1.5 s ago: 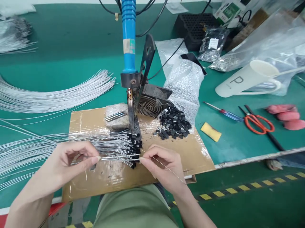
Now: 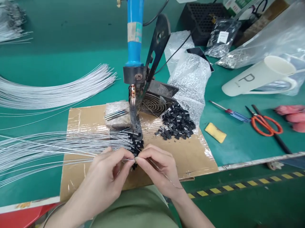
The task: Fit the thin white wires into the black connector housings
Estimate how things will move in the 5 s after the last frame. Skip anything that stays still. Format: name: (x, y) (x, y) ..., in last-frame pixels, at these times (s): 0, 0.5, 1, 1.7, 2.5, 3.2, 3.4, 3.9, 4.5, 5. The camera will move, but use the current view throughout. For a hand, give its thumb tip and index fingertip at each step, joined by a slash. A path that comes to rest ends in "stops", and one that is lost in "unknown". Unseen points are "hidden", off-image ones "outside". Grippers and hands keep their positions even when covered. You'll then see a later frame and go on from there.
thin silver solder wire: (163, 174) (162, 168) (161, 163) (162, 159) (163, 158) (166, 155) (166, 154) (161, 159) (162, 156) (162, 156)
few thin white wires: (67, 149) (74, 160) (74, 160) (76, 158) (76, 157) (76, 156) stops
left hand: (131, 163)/(134, 164) (130, 154)/(129, 161) (131, 154)/(132, 162) (131, 155)/(134, 162) (131, 153)/(134, 157) (131, 152)/(134, 156) (131, 152)/(134, 155) (130, 148)/(131, 154) (130, 152)/(132, 157) (130, 151)/(133, 154)
right hand: (137, 159)/(137, 167) (172, 140)/(148, 148) (140, 153)/(134, 153) (140, 153)/(138, 157) (142, 149)/(139, 153) (142, 148)/(139, 152) (141, 148)/(139, 153) (139, 150)/(135, 150) (140, 150)/(139, 155) (141, 149)/(139, 153)

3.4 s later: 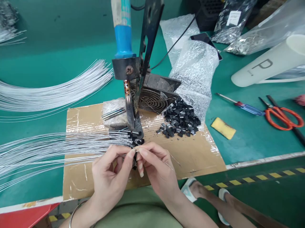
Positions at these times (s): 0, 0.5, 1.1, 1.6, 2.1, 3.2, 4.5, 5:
thin silver solder wire: (167, 156) (162, 161) (163, 157) (163, 157) hidden (181, 157) (164, 158) (151, 145)
few thin white wires: (71, 160) (71, 159) (72, 158) (72, 158) (73, 158) (73, 156) (74, 148) (73, 145)
left hand: (131, 152)/(134, 156) (129, 149)/(130, 155) (130, 153)/(132, 158) (130, 152)/(133, 155) (129, 150)/(131, 154) (128, 147)/(129, 151) (131, 148)/(133, 151) (133, 144)/(132, 148)
right hand: (140, 150)/(138, 154) (138, 151)/(134, 151) (139, 151)/(138, 156) (140, 150)/(138, 154) (145, 147)/(140, 146) (156, 137)/(154, 138) (137, 143)/(135, 144) (155, 144)/(147, 131)

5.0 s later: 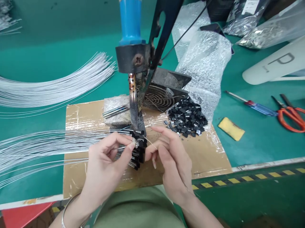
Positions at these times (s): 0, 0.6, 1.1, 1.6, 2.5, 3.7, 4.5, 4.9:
thin silver solder wire: (155, 146) (168, 167) (169, 161) (168, 158) (169, 159) (168, 161) stops
few thin white wires: (71, 146) (70, 142) (71, 140) (70, 135) (67, 138) stops
small black connector housing: (137, 143) (136, 138) (135, 135) (134, 132) (134, 133) stops
left hand: (135, 144)/(135, 149) (132, 140)/(132, 144) (131, 137)/(132, 141) (131, 134)/(130, 138) (130, 134)/(131, 138) (129, 135)/(130, 138) stops
right hand: (160, 145)/(150, 131) (151, 152)/(156, 161) (149, 144)/(153, 155) (149, 142)/(153, 152) (149, 142)/(153, 152) (147, 143)/(152, 152) stops

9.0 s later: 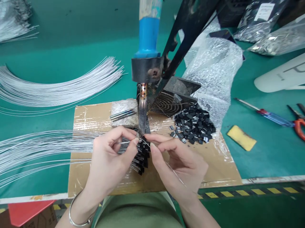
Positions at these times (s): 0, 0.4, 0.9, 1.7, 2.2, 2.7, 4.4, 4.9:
few thin white wires: hidden hidden hidden hidden hidden hidden (75, 91) (77, 116)
left hand: (137, 140)/(139, 144) (138, 141)/(139, 144) (138, 140)/(138, 144) (138, 140)/(139, 145) (138, 141)/(139, 145) (138, 141)/(139, 146) (79, 91)/(80, 92) unknown
right hand: (151, 149)/(153, 154) (151, 150)/(152, 155) (150, 149)/(151, 155) (150, 150)/(150, 155) (149, 150)/(149, 153) (149, 151)/(148, 152) (229, 133)/(197, 133) (260, 135)/(203, 129)

